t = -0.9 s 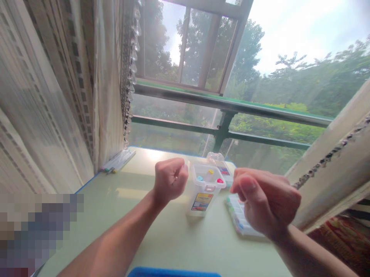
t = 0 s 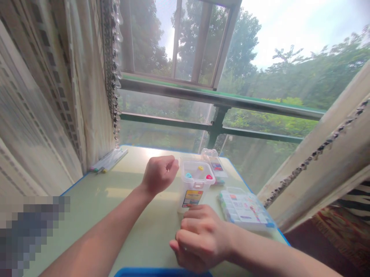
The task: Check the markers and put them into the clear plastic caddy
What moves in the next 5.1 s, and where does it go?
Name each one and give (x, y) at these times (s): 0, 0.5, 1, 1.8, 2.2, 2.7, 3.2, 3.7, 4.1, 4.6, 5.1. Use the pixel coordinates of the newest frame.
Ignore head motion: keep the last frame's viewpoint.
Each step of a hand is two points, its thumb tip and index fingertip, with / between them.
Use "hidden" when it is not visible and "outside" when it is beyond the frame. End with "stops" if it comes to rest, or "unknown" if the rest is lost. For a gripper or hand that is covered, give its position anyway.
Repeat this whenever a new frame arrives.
white marker with yellow cap: (116, 162) (116, 162) (116, 162) (117, 161) (137, 155) (149, 144) (172, 138) (182, 140) (185, 143) (190, 142) (186, 143)
left hand: (176, 160)/(166, 172) (159, 166)/(160, 169) (133, 165)/(126, 162) (131, 165)/(129, 161) (139, 166)/(136, 162) (144, 151)/(146, 150) (170, 149)/(170, 147) (176, 155)/(180, 144) (178, 154)/(178, 146) (160, 149)/(170, 145) (159, 147)/(167, 148)
right hand: (173, 245)/(190, 254) (180, 237)/(177, 250) (179, 236)/(179, 250) (179, 233)/(178, 245) (179, 233)/(178, 245) (178, 233)/(178, 244) (176, 236)/(178, 244) (211, 117)/(210, 123) (205, 134)/(203, 137) (210, 134)/(209, 136) (207, 139)/(206, 139)

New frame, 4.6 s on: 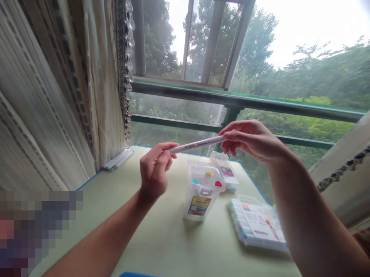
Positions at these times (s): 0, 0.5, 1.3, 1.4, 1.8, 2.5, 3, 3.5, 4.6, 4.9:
left hand: (167, 151)/(177, 147) (166, 148)/(174, 150) (163, 148)/(172, 152) (164, 149)/(173, 151) (163, 147)/(173, 150) (166, 149)/(172, 148) (166, 145)/(171, 145) (169, 145)/(166, 148) (172, 148)/(173, 147) (175, 150)/(173, 147)
right hand: (221, 136)/(219, 138) (217, 142)/(216, 142) (217, 142)/(213, 144) (217, 142)/(214, 144) (218, 141)/(215, 142) (218, 139)/(213, 135) stops

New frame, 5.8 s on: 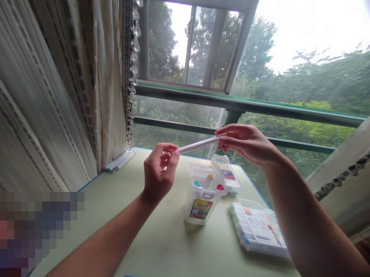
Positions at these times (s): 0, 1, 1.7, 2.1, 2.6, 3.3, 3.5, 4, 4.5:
white marker with yellow cap: (198, 145) (194, 150) (200, 156) (200, 156) (201, 154) (193, 144) (192, 143) (189, 153) (188, 153)
left hand: (179, 152)/(177, 152) (182, 157)/(180, 153) (195, 167)/(195, 159) (194, 167)/(194, 159) (191, 165)/(192, 158) (171, 146)/(170, 144) (171, 145)/(170, 145) (172, 145)/(176, 148) (172, 148)/(176, 148)
right hand: (218, 142)/(215, 136) (211, 149)/(208, 145) (206, 156)/(203, 153) (207, 156)/(204, 153) (208, 156)/(204, 152) (209, 152)/(209, 144) (208, 149)/(208, 143) (193, 167)/(196, 160) (192, 167)/(194, 161)

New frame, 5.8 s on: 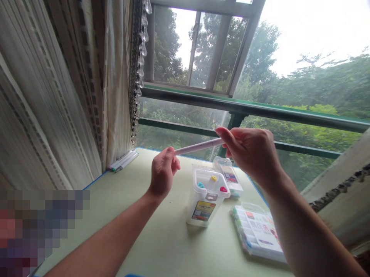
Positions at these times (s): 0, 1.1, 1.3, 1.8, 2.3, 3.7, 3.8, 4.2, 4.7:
white marker with yellow cap: (198, 146) (202, 142) (205, 140) (197, 153) (202, 146) (210, 149) stops
left hand: (174, 146)/(173, 165) (182, 154)/(181, 160) (185, 154)/(184, 157) (188, 158)/(188, 156) (190, 160)/(187, 157) (184, 159)/(183, 181) stops
right hand: (215, 130)/(226, 152) (221, 130)/(218, 129) (222, 128)/(221, 124) (203, 160)/(201, 144) (211, 146)/(213, 136) (225, 126)/(225, 137) (225, 126)/(225, 137) (224, 124)/(225, 136) (221, 126)/(222, 136)

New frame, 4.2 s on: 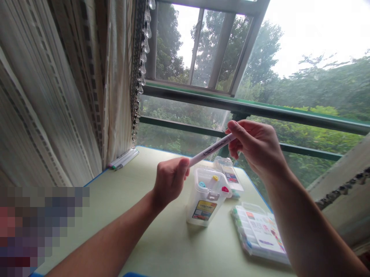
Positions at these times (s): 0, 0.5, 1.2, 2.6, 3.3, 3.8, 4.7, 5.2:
white marker with yellow cap: (212, 148) (211, 150) (215, 147) (218, 145) (227, 142) (221, 149) (213, 157) (211, 159)
left hand: (186, 159)/(185, 181) (185, 159)/(184, 181) (189, 163)/(187, 181) (193, 165)/(188, 175) (195, 168)/(199, 167) (196, 171)/(199, 174) stops
right hand: (228, 123)/(227, 135) (224, 125)/(225, 135) (231, 123)/(232, 133) (230, 124)/(230, 135) (237, 117)/(235, 132) (227, 124)/(229, 138) (215, 136)/(217, 146) (211, 141)/(214, 150)

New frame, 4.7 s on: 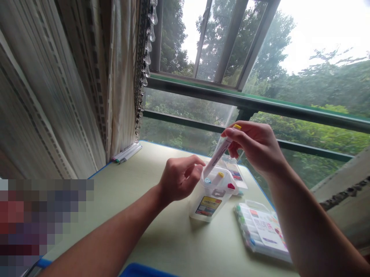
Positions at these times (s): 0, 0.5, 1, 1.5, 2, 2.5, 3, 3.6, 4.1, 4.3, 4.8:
white marker with yellow cap: (220, 152) (218, 155) (215, 158) (211, 165) (210, 170) (210, 173) (212, 175) stops
right hand: (223, 130)/(224, 141) (219, 136)/(221, 146) (212, 146)/(218, 152) (207, 158)/(214, 160) (206, 165)/(234, 162) (206, 171)/(224, 170) (209, 175)/(211, 170) (216, 174)/(212, 172) (214, 177)/(213, 173) (214, 178)/(216, 176) (215, 173)/(213, 172)

